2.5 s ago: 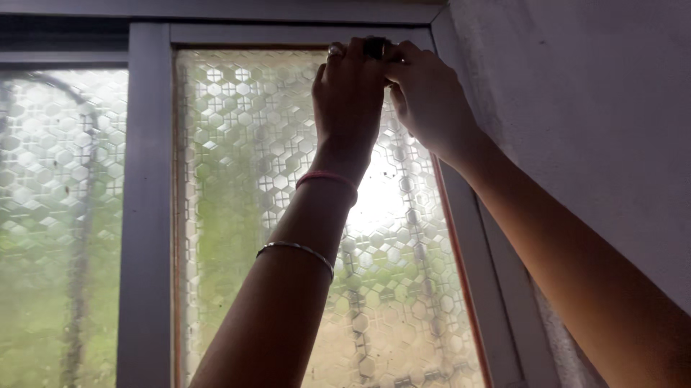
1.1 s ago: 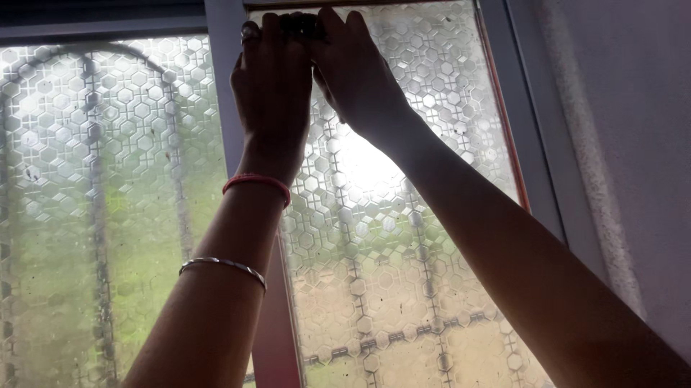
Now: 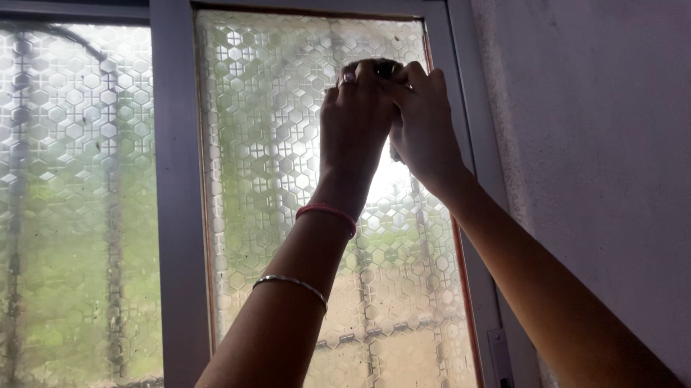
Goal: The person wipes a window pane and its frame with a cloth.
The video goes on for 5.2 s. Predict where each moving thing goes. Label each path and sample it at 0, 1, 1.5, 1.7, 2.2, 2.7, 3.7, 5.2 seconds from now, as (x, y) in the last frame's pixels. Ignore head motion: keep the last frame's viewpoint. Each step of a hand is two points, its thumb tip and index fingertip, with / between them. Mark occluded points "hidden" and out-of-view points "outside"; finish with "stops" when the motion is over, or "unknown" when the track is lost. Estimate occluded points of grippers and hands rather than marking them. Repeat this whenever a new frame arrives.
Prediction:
dark cleaning cloth: (385, 73) (242, 86) (272, 87) (299, 90) (368, 104) (382, 117) (236, 131) (378, 146)
left hand: (373, 103)/(371, 86) (228, 121)/(227, 94) (263, 110)/(260, 94) (290, 115)/(287, 104) (357, 126)/(356, 107) (369, 136)/(370, 123) (223, 154)/(220, 137) (359, 166)/(362, 150)
right hand: (391, 108)/(376, 86) (253, 116)/(232, 83) (287, 126)/(265, 94) (310, 130)/(293, 97) (370, 145)/(365, 122) (387, 152)/(380, 130) (251, 158)/(232, 134) (374, 184)/(380, 158)

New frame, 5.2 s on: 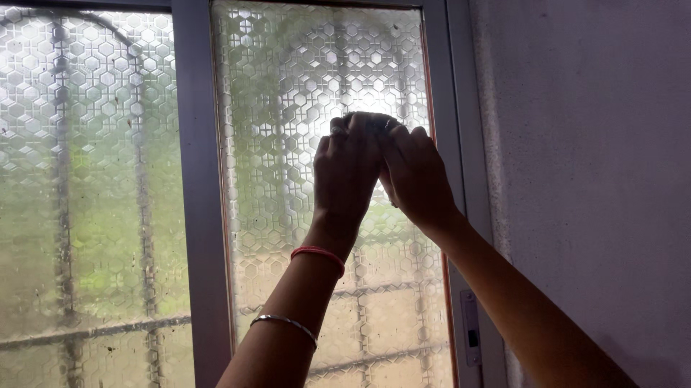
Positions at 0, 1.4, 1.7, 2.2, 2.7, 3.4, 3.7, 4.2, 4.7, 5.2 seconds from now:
dark cleaning cloth: (375, 126) (264, 145) (265, 160) (332, 165) (424, 172) (410, 182) (374, 175) (260, 171) (271, 183) (354, 185)
left hand: (358, 144)/(361, 129) (243, 165)/(243, 148) (250, 179)/(248, 162) (312, 180)/(314, 170) (399, 176)/(405, 167) (390, 185)/(395, 178) (347, 178)/(352, 171) (243, 189)/(245, 178) (257, 207)/(255, 193) (325, 199)/(329, 187)
right hand: (371, 160)/(376, 136) (262, 169)/(260, 142) (264, 186)/(256, 153) (339, 194)/(342, 170) (413, 197)/(425, 190) (403, 203)/(414, 202) (369, 194)/(381, 202) (266, 196)/(273, 192) (277, 204)/(283, 201) (355, 208)/(365, 206)

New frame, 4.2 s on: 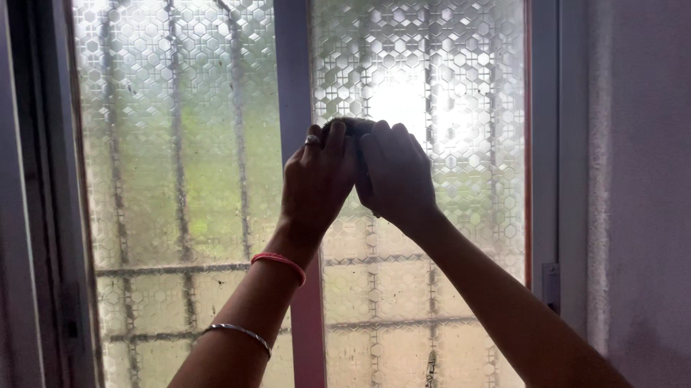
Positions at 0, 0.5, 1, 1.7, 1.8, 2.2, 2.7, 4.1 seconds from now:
dark cleaning cloth: (355, 133) (363, 145) (443, 149) (525, 155) (522, 155) (470, 163) (378, 169) (504, 211)
left hand: (336, 149)/(341, 138) (346, 167)/(348, 154) (411, 162)/(418, 150) (501, 157)/(503, 154) (495, 158)/(496, 155) (439, 163)/(447, 161) (355, 182)/(363, 176) (485, 218)/(487, 214)
right hand: (361, 156)/(368, 153) (371, 164)/(377, 162) (442, 172)/(454, 170) (514, 176)/(528, 176) (511, 177)/(527, 177) (466, 179)/(481, 185) (383, 193)/(395, 195) (492, 237)/(508, 229)

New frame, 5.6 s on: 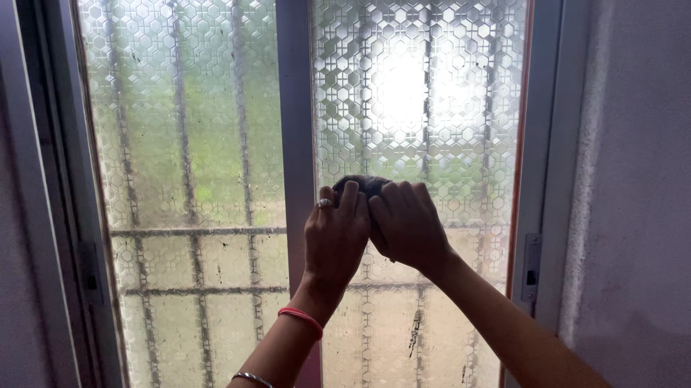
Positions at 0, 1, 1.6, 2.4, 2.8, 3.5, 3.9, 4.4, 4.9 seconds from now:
dark cleaning cloth: (365, 190) (499, 216) (423, 215) (347, 216) (344, 218) (340, 212) (341, 249) (414, 211) (444, 205)
left hand: (351, 210)/(351, 205) (475, 227)/(480, 222) (402, 224)/(405, 223) (329, 242)/(330, 221) (329, 202)/(331, 161) (341, 232)/(324, 169) (340, 252)/(325, 194) (335, 234)/(334, 195) (316, 230)/(306, 192)
right hand: (365, 209)/(380, 210) (495, 241)/(507, 232) (429, 236)/(435, 228) (339, 251)/(353, 213) (327, 237)/(340, 213) (323, 247)/(319, 220) (338, 274)/(334, 263) (410, 235)/(404, 223) (435, 228)/(435, 212)

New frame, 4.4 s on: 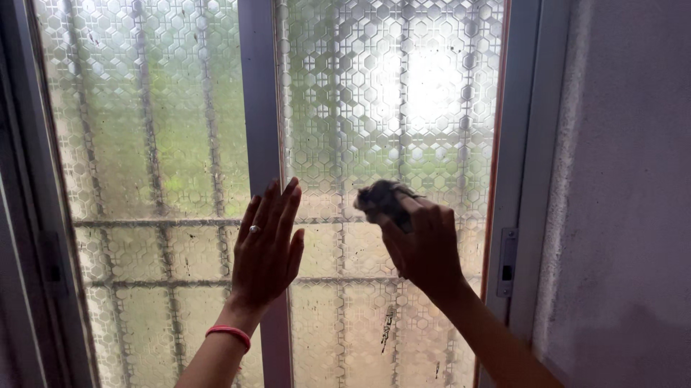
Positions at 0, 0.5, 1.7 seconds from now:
dark cleaning cloth: (384, 204) (414, 197) (308, 274)
left hand: (299, 227)/(295, 186) (279, 222)/(264, 182) (272, 315)/(266, 274)
right hand: (381, 228)/(373, 216) (405, 222)/(404, 204) (308, 298)/(299, 290)

